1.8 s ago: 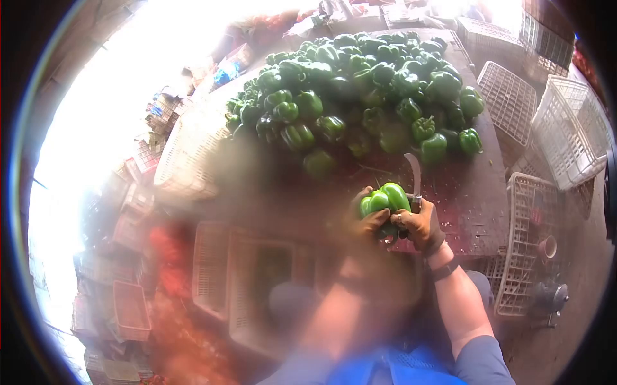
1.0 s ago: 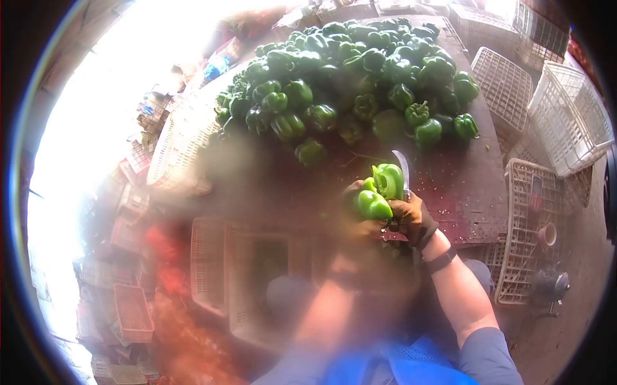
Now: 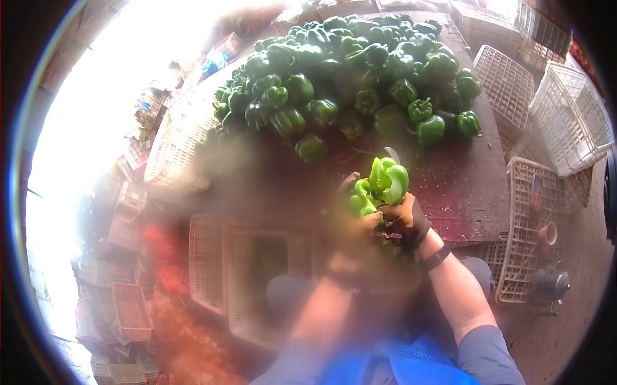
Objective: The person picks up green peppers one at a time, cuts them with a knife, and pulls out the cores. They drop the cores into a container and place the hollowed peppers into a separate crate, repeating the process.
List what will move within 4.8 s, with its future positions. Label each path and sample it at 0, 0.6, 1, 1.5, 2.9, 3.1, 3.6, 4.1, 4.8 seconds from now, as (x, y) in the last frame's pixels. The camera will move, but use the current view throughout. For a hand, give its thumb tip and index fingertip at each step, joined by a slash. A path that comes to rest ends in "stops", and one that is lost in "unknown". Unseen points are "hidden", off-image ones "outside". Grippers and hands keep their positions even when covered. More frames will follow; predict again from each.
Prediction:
curved knife: (394, 158) (365, 178) (386, 183) (378, 185) (376, 198) (375, 205) (382, 218) (410, 178) (396, 181)
green bell pepper: (380, 187) (381, 190) (356, 211) (264, 264) hidden hidden hidden hidden hidden
green pepper half: hidden hidden (401, 179) (401, 179) (401, 179) (401, 179) (401, 179) (397, 177) (252, 263)
left hand: (377, 216)/(356, 176) (366, 206)/(366, 182) (353, 208)/(355, 188) (281, 236)/(273, 222) (381, 222)/(381, 212) (386, 230)/(385, 220) (338, 209)/(334, 202) (383, 174)/(378, 163) (251, 230)/(241, 218)
right hand: (378, 208)/(376, 191) (375, 225)/(367, 203) (383, 216)/(390, 198) (384, 233)/(382, 178) (383, 234)/(387, 213) (383, 238)/(388, 220) (388, 248)/(393, 230) (417, 202)/(419, 197) (405, 206)/(408, 201)

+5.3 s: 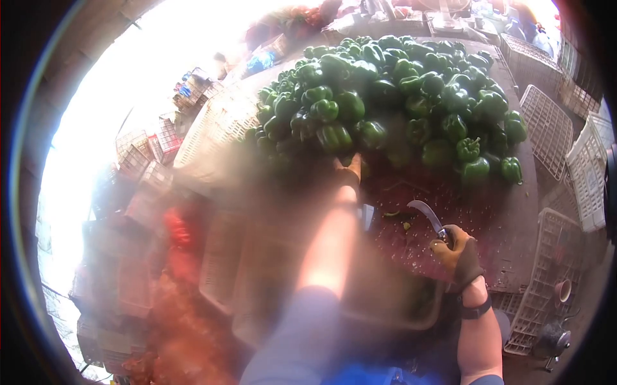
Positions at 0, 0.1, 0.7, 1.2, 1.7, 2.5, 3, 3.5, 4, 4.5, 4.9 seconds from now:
curved knife: (430, 216) (429, 214) (425, 218) (415, 235) (431, 220) (461, 219) (450, 216) (457, 214) (457, 214) (447, 216) (424, 223)
green bell pepper: (355, 167) (355, 168) (406, 222) (402, 217) (414, 243) (431, 247) (425, 234) (428, 235) (429, 237) (429, 238) (366, 249)
left hand: (360, 158)/(333, 158) (363, 160)/(337, 158) (407, 234)/(391, 201) (405, 229)/(388, 205) (412, 248)/(412, 225) (414, 234)/(415, 219) (434, 259)/(432, 236) (437, 261)/(445, 244) (421, 267)/(434, 252) (440, 254)/(419, 217) (363, 260)/(358, 219)
right hand: (437, 242)/(440, 237) (435, 241)/(439, 235) (429, 242)/(433, 235) (419, 251)/(424, 246) (416, 255)/(423, 232) (445, 243)/(446, 236) (434, 244)/(443, 230) (440, 246)/(443, 235) (443, 249)/(445, 233) (437, 236)/(436, 231) (421, 251)/(413, 239)

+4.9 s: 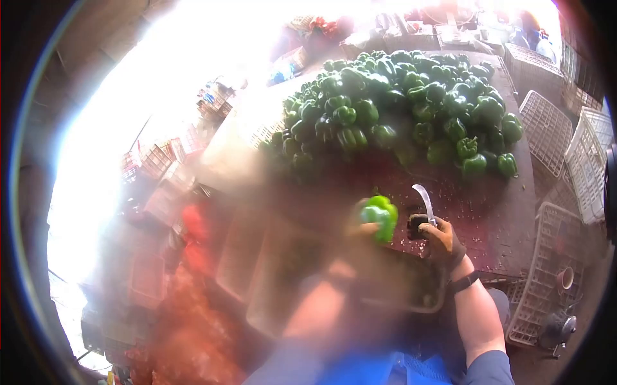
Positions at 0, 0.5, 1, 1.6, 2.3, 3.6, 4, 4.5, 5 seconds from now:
curved knife: (426, 202) (430, 199) (434, 192) (428, 198) (427, 205) (415, 207) (422, 206) (414, 208) (427, 209)
green bell pepper: (352, 140) (352, 140) (351, 135) (353, 192) (387, 214) (387, 217) (387, 217) (397, 211) (410, 206)
left hand: (375, 230)/(372, 199) (318, 201)/(304, 189) (365, 136)/(333, 139) (361, 196)/(346, 183) (382, 225)/(374, 198) (342, 200)/(321, 185) (333, 203)/(320, 199) (397, 223)/(381, 208) (412, 212)/(394, 197)
right hand: (424, 225)/(417, 217) (424, 220)/(420, 219) (429, 211)/(429, 209) (423, 218)/(422, 216) (422, 221)/(423, 220) (412, 225)/(413, 222) (419, 226)/(421, 223) (416, 224)/(417, 214) (426, 225)/(429, 217)

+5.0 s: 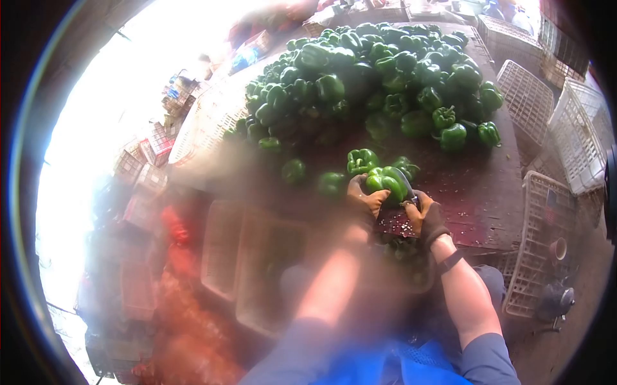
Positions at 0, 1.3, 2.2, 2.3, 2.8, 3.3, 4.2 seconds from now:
curved knife: (406, 185) (403, 189) (401, 180) (412, 179) (401, 180) (416, 175) (405, 179)
green bell pepper: (387, 184) (395, 197) (385, 202) (387, 205) (390, 196) (394, 202) (384, 201)
left hand: (390, 189)/(369, 175) (410, 207)/(391, 187) (381, 202)/(378, 185) (379, 200)/(377, 185) (391, 206)/(385, 187) (383, 207)/(382, 191) (402, 224)/(397, 201)
right hand: (407, 203)/(409, 193) (399, 220)/(402, 187) (397, 213)/(398, 189) (403, 212)/(403, 188) (389, 209)/(406, 177) (403, 196)/(411, 188) (398, 208)/(405, 186)

